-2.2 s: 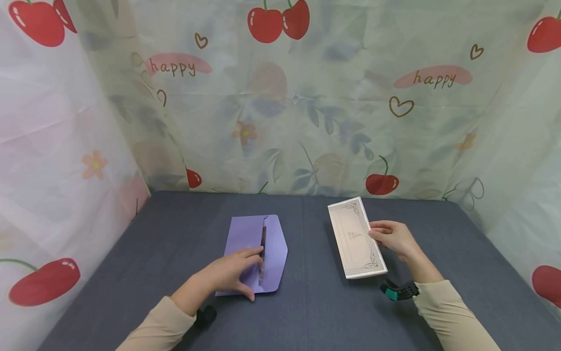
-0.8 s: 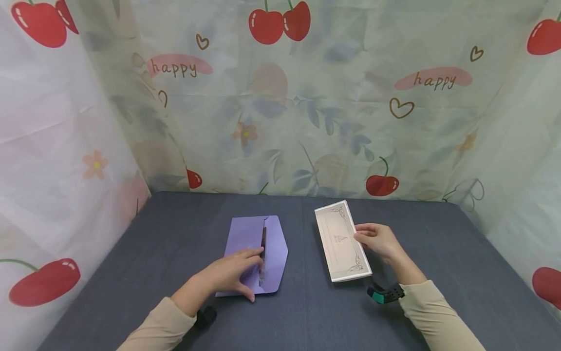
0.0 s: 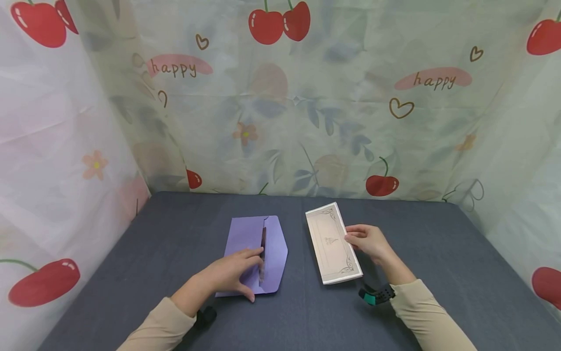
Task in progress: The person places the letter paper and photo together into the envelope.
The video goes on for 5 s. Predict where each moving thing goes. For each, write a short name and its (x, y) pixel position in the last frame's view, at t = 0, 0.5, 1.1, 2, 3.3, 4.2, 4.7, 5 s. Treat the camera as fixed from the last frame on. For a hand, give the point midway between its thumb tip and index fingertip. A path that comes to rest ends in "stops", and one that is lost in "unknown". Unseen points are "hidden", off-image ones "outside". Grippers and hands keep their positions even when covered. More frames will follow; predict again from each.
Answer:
cream letter paper with ornate border and photo: (333, 243) (327, 244) (320, 245) (312, 246) (299, 250) (291, 249) stops
right hand: (343, 231) (337, 232) (331, 232) (323, 233) (311, 236) (302, 236) stops

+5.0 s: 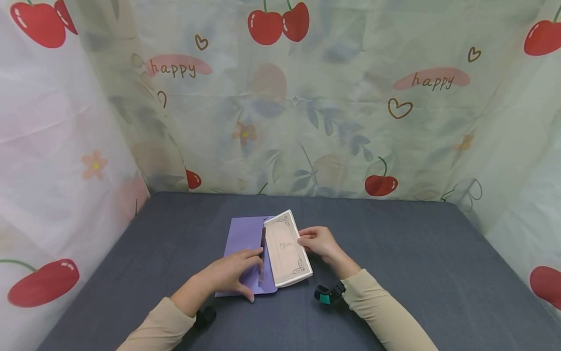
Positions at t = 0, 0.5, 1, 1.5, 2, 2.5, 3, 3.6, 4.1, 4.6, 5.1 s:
cream letter paper with ornate border and photo: (287, 249) (283, 248) (282, 248) (281, 248) (278, 248) (274, 250) (271, 251) stops
right hand: (298, 236) (294, 236) (293, 236) (293, 236) (290, 237) (287, 240) (284, 243) (284, 242) (281, 243) stops

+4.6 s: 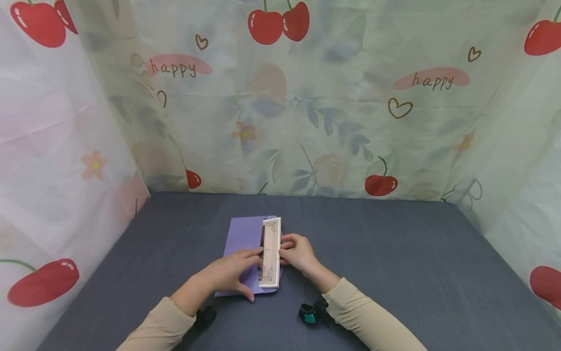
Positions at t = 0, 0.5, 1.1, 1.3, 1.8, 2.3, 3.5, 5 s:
right hand: (279, 243) (278, 243) (276, 243) (275, 243) (273, 244) (272, 244) (269, 244) (266, 242)

